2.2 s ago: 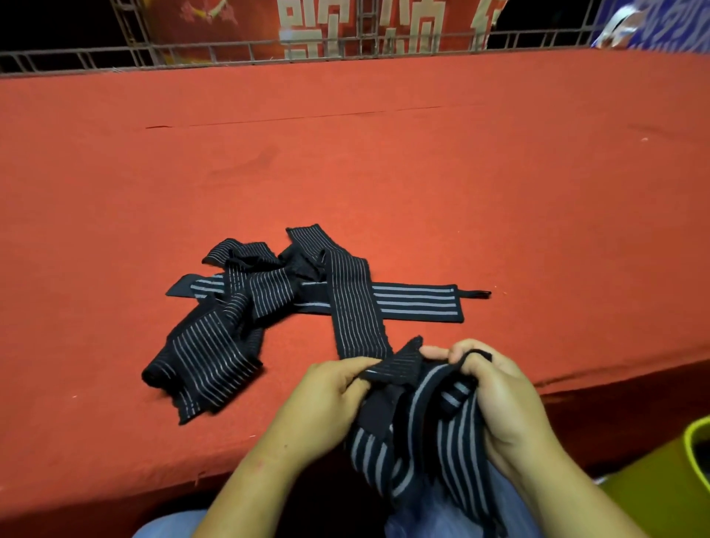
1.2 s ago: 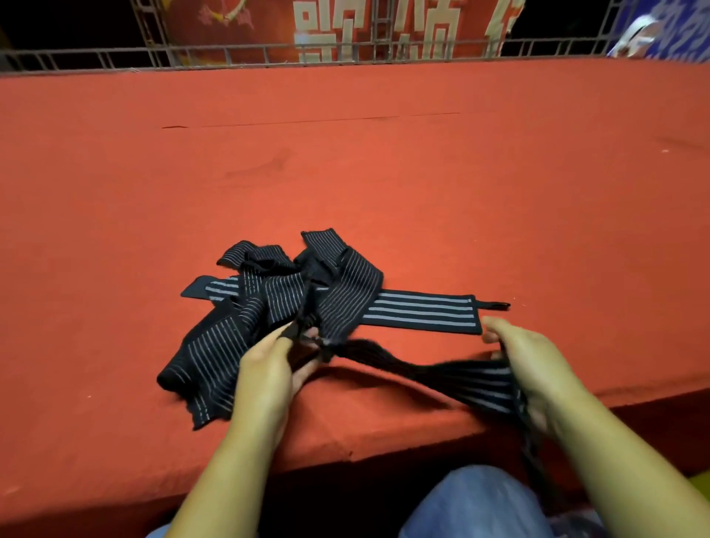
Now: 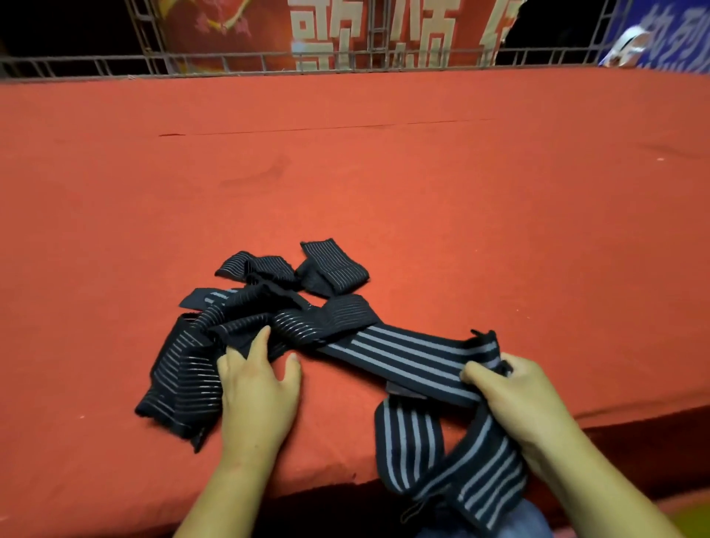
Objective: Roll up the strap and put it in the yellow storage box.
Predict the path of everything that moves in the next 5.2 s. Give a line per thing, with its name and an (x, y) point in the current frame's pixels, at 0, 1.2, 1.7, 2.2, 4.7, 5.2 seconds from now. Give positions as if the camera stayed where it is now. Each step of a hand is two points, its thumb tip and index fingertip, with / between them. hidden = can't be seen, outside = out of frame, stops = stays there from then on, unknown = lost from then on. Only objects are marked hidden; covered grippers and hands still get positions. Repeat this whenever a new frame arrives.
black strap with wide grey stripes: (455, 471) (409, 421) (409, 434) (410, 431) hidden (375, 434)
black strap with wide grey stripes: (383, 352) (345, 341) (322, 331) (319, 326) hidden (318, 325)
long black pinstriped strap bundle: (211, 349) (199, 331) (181, 328) (147, 332) hidden (106, 362)
black pinstriped strap: (255, 268) (274, 265) (264, 270) (244, 271) hidden (238, 276)
left hand: (292, 358)/(260, 329) (293, 322)/(285, 312) (242, 298)/(240, 304) (195, 315)/(203, 295) unknown
right hand: (463, 376)/(465, 387) (399, 330)/(400, 343) (402, 365)/(417, 375) (420, 362)/(425, 372) unknown

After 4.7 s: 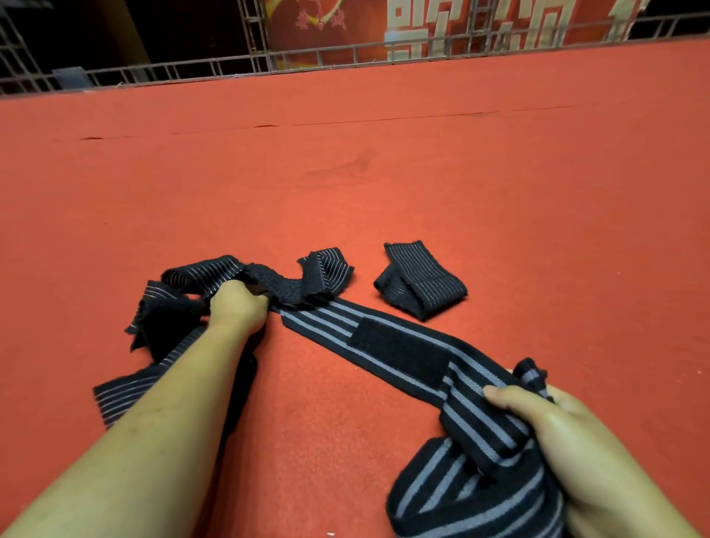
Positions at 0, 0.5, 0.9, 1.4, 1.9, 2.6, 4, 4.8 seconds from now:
black strap with wide grey stripes: hidden (473, 535) outside outside outside outside outside outside
black strap with wide grey stripes: hidden (398, 351) (395, 371) (437, 473) (486, 490) outside outside hidden
black pinstriped strap: hidden (311, 280) (314, 293) (303, 398) (286, 454) stops

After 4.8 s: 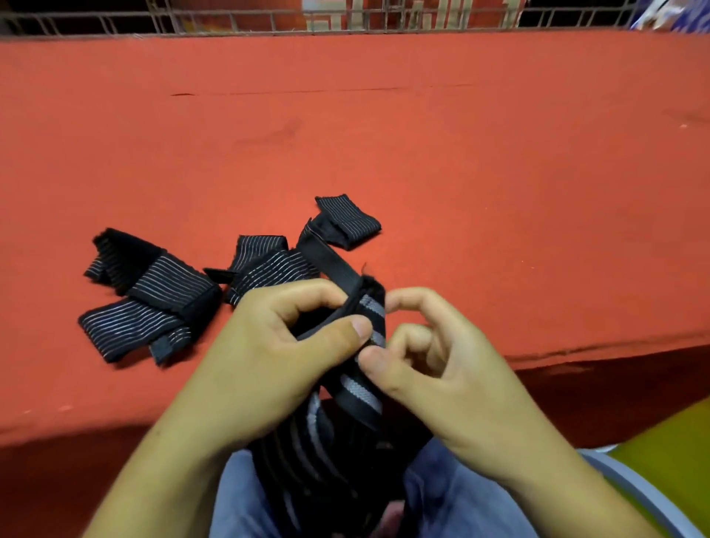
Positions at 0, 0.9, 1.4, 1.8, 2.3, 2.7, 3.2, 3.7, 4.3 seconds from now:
black strap with wide grey stripes: (357, 372) (429, 369) (407, 383) (389, 395) (367, 409) stops
black strap with wide grey stripes: (305, 449) (326, 388) (332, 359) (336, 339) (340, 317) (356, 313) stops
left hand: (368, 328)/(371, 347) (337, 326)/(351, 265) unknown
right hand: (364, 362)/(362, 327) (451, 315)/(415, 324) unknown

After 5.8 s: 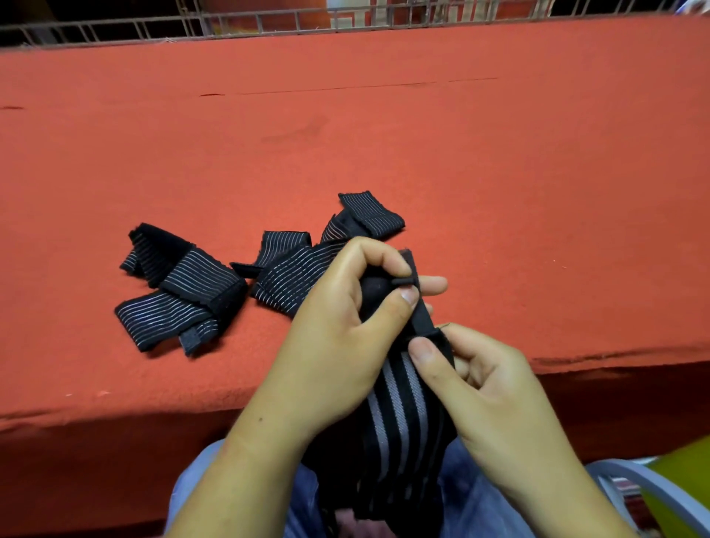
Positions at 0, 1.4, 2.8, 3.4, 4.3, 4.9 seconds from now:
black strap with wide grey stripes: (402, 416) (400, 408) (398, 414) (394, 412) (397, 413) (428, 368)
black strap with wide grey stripes: (377, 297) (406, 326) (414, 343) (403, 344) (408, 329) (461, 273)
left hand: (406, 293)/(404, 280) (395, 302)/(417, 310) (395, 345)/(417, 323) (399, 370)/(395, 316) (397, 366)/(385, 300) (393, 401)/(375, 388)
right hand: (419, 344)/(406, 367) (415, 334)/(397, 354) (424, 356)/(386, 334) (422, 352)/(404, 324) (414, 341)/(397, 324) (458, 288)/(446, 274)

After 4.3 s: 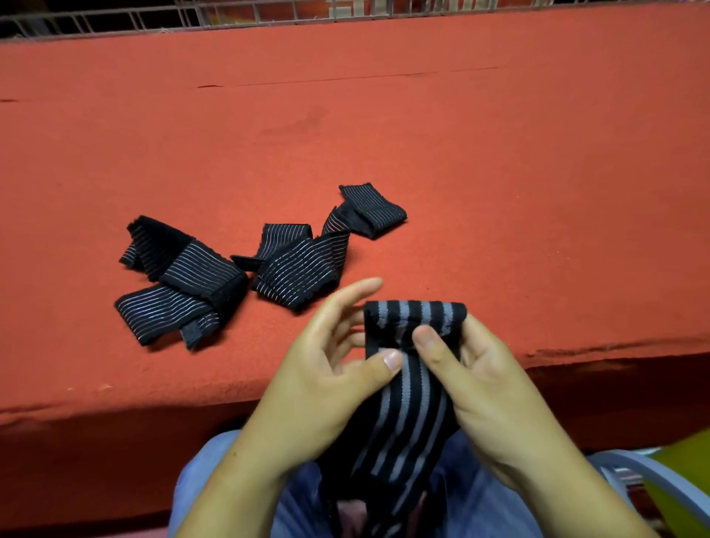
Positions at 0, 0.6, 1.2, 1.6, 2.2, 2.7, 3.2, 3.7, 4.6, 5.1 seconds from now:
black strap with wide grey stripes: (402, 405) (433, 360) (432, 354) (406, 399) (401, 403) (404, 403) (407, 404) (418, 373) (428, 371) (454, 365)
black strap with wide grey stripes: (413, 319) (466, 263) (444, 279) (410, 320) (406, 334) (406, 330) (410, 343) (432, 304) (444, 282) (429, 355)
left hand: (401, 358)/(389, 290) (397, 393)/(378, 380) (385, 373)/(365, 371) (404, 346)/(410, 302) (411, 344)/(390, 284) (409, 339)/(397, 290) (397, 361)/(411, 331) (406, 373)/(388, 330) (383, 382)/(406, 397) unknown
right hand: (419, 332)/(401, 315) (464, 278)/(451, 264) (446, 293)/(426, 277) (415, 331)/(393, 318) (411, 341)/(395, 319) (410, 338)/(401, 313) (431, 311)/(391, 332) (442, 295)/(431, 296) (470, 271)/(440, 277) unknown

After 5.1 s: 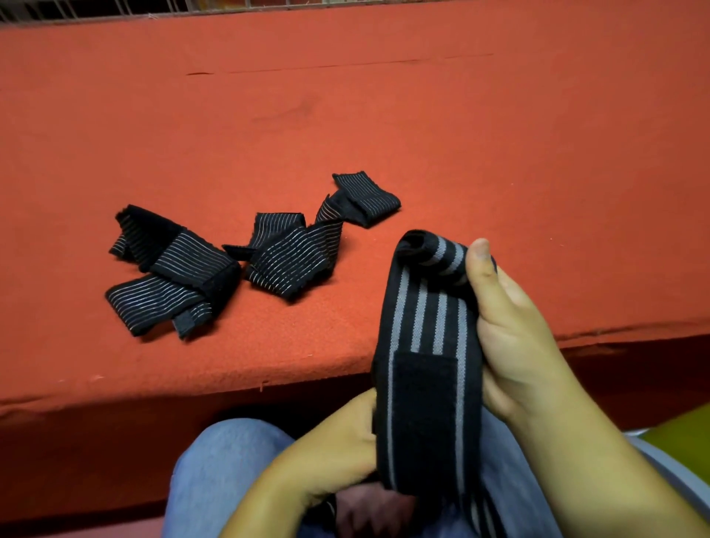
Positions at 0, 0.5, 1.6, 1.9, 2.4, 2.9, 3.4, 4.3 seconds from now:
black strap with wide grey stripes: (446, 350) (475, 343) (423, 337) (418, 347) (410, 367) (401, 375) (402, 387) (397, 405)
black strap with wide grey stripes: (422, 341) (405, 421) (450, 263) (429, 275) (405, 309) (402, 314) (408, 334) (398, 343)

